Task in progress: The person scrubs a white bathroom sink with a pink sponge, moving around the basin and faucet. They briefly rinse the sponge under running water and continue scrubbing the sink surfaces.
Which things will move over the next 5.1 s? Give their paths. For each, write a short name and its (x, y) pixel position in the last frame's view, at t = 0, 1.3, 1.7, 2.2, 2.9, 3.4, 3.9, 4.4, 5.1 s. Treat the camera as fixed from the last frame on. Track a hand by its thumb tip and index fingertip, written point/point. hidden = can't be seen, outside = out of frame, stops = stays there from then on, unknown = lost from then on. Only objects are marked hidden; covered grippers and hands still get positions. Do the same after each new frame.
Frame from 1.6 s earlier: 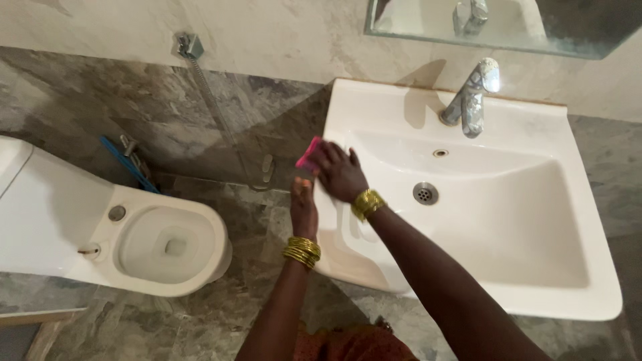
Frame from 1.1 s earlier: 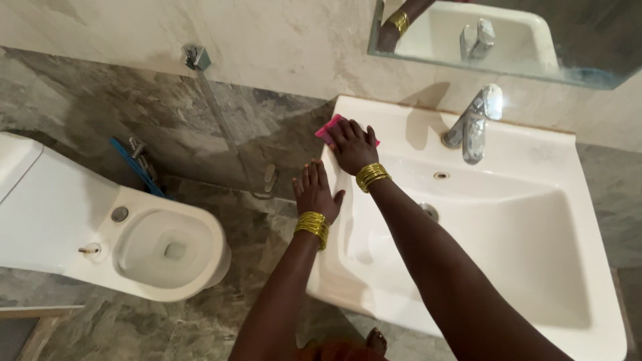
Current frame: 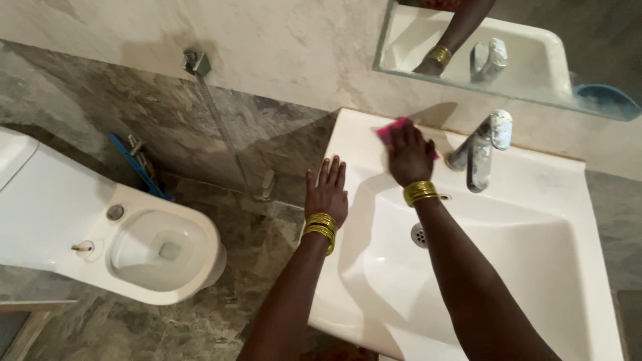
pink sponge: (398, 134) (337, 161) (360, 209) (357, 205) (373, 248) (340, 275) (356, 272) (400, 245) (398, 218)
left hand: (346, 192)/(342, 162) (345, 172)/(327, 146) (343, 172)/(335, 150) (341, 188)/(345, 168) (343, 191)/(349, 170) (331, 213)/(331, 189) (335, 215)/(334, 189) (357, 233)/(364, 209) (377, 268)/(375, 224)
right hand: (390, 149)/(397, 128) (341, 189)/(338, 165) (352, 200)/(358, 186) (352, 197)/(355, 185) (369, 253)/(371, 236) (341, 282)/(338, 260) (352, 278)/(355, 262) (396, 254)/(393, 249) (406, 237)/(401, 216)

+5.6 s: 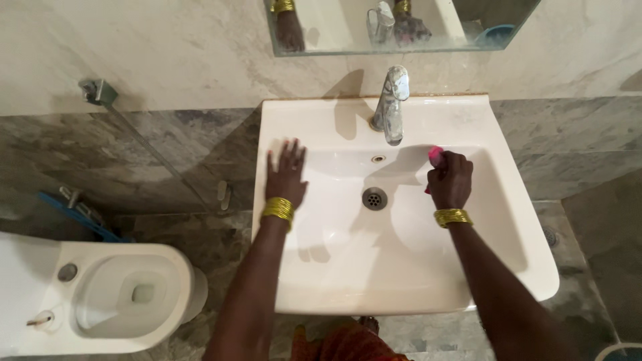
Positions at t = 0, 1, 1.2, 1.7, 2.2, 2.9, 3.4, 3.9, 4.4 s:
pink sponge: (435, 160) (364, 156) (360, 147) (320, 128) (425, 131) (433, 107) (481, 103) (473, 123) (484, 138)
left hand: (306, 182)/(304, 147) (297, 177)/(289, 139) (297, 177)/(288, 139) (297, 177)/(287, 138) (323, 174)/(324, 141) (380, 173)/(387, 142) (391, 166)/(393, 136) (410, 164)/(421, 135) (417, 167)/(424, 138)
right hand: (438, 172)/(443, 157) (355, 172)/(362, 153) (345, 168)/(354, 143) (316, 147)/(315, 125) (415, 150)/(422, 132) (420, 120)/(425, 101) (469, 116)/(480, 99) (468, 142)/(472, 122) (478, 156)/(482, 137)

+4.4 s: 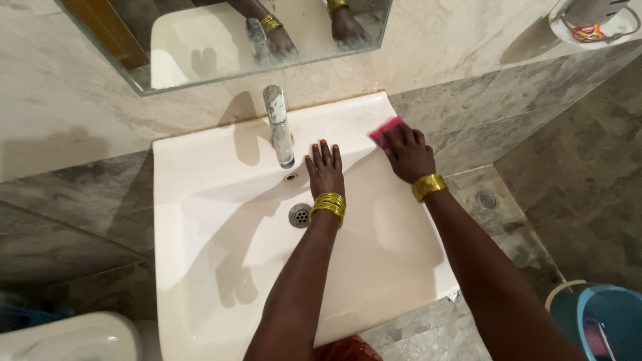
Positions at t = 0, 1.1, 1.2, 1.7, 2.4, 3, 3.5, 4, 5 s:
pink sponge: (388, 132) (407, 179) (408, 185) (420, 239) (285, 321) (345, 262) (302, 257) (288, 243) (285, 205)
left hand: (335, 173)/(334, 143) (391, 229)/(375, 202) (401, 247)/(385, 222) (388, 292)/(370, 264) (248, 275)/(249, 262) (206, 273)/(191, 244) (208, 276)/(190, 245) (218, 244)/(204, 218) (208, 217)/(198, 194)
right hand: (387, 152)/(387, 132) (408, 204)/(403, 181) (410, 210)/(405, 187) (420, 262)/(418, 241) (295, 338)/(282, 320) (344, 266)/(334, 261) (296, 268)/(297, 264) (286, 251)/(291, 252) (287, 220)/(283, 206)

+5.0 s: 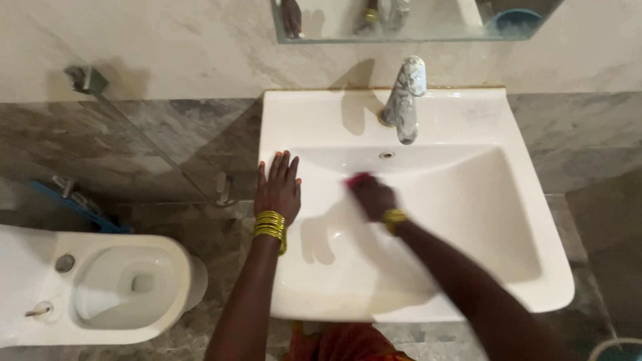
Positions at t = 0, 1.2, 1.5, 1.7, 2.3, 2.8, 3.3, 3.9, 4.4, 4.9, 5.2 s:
pink sponge: (359, 183) (460, 159) (375, 160) (317, 159) (389, 156) (461, 143) (401, 198) (405, 193) (380, 218) (388, 213) (388, 213)
chrome faucet lever: (415, 75) (415, 75) (415, 75) (415, 75) (415, 75) (415, 75) (415, 75) (417, 76) (414, 77) (432, 78) (425, 74)
left hand: (300, 179)/(294, 155) (299, 180)/(285, 153) (295, 175)/(283, 150) (290, 176)/(283, 150) (297, 182)/(291, 148) (364, 180)/(364, 145) (393, 109)/(395, 76) (418, 102)/(419, 82) (445, 86)/(428, 80) (425, 62)/(431, 52) (372, 144)/(379, 146)
right hand: (358, 199)/(356, 184) (451, 165)/(468, 153) (361, 171)/(373, 157) (311, 191)/(307, 161) (375, 190)/(372, 162) (444, 168)/(455, 138) (396, 202)/(391, 186) (399, 182)/(392, 173) (382, 196)/(379, 194) (394, 145)/(392, 144) (405, 145)/(406, 149)

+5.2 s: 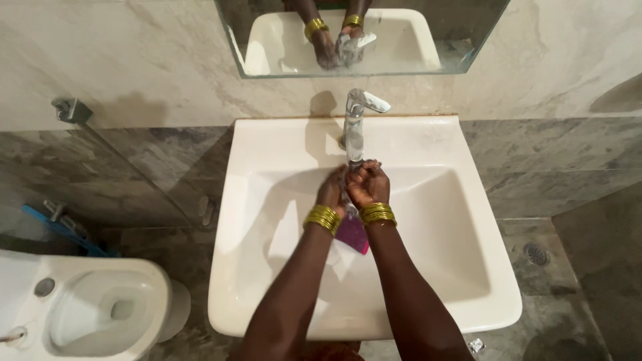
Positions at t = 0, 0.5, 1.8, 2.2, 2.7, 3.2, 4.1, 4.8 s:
left hand: (339, 163)/(346, 164) (331, 160)/(341, 155) (336, 160)/(330, 133) (336, 159)/(329, 134) (365, 174)/(359, 157) (373, 165)/(384, 148) (355, 193)/(341, 167) (403, 118)/(379, 134)
right hand: (370, 164)/(371, 167) (371, 159)/(363, 149) (354, 146)/(340, 137) (352, 141)/(340, 131) (378, 158)/(376, 152) (386, 145)/(375, 135) (368, 164)/(355, 152) (365, 158)/(364, 165)

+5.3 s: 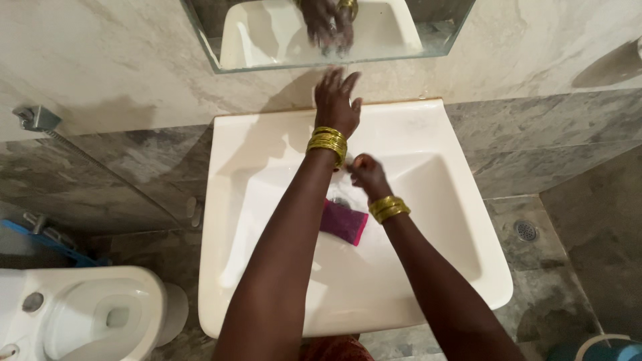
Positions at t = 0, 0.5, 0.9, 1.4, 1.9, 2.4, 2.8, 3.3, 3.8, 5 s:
pink sponge: (343, 222) (365, 224) (298, 223) (304, 220) (275, 143) (266, 130) (276, 123) (219, 125) (222, 134) (204, 133)
left hand: (362, 97)/(360, 72) (357, 101)/(351, 73) (293, 178)/(283, 150) (252, 198)/(243, 165) (245, 196)/(232, 164) (242, 192)/(214, 165) (241, 189)/(209, 166) (241, 188)/(207, 163) (217, 186)/(179, 164) (221, 168)/(203, 151)
right hand: (347, 164)/(349, 166) (377, 247)/(354, 229) (306, 245)/(295, 220) (312, 228)/(312, 222) (266, 170)/(271, 142) (268, 152)/(268, 129) (278, 145)/(278, 120) (241, 144)/(222, 131) (250, 157)/(233, 141) (226, 156)/(218, 139)

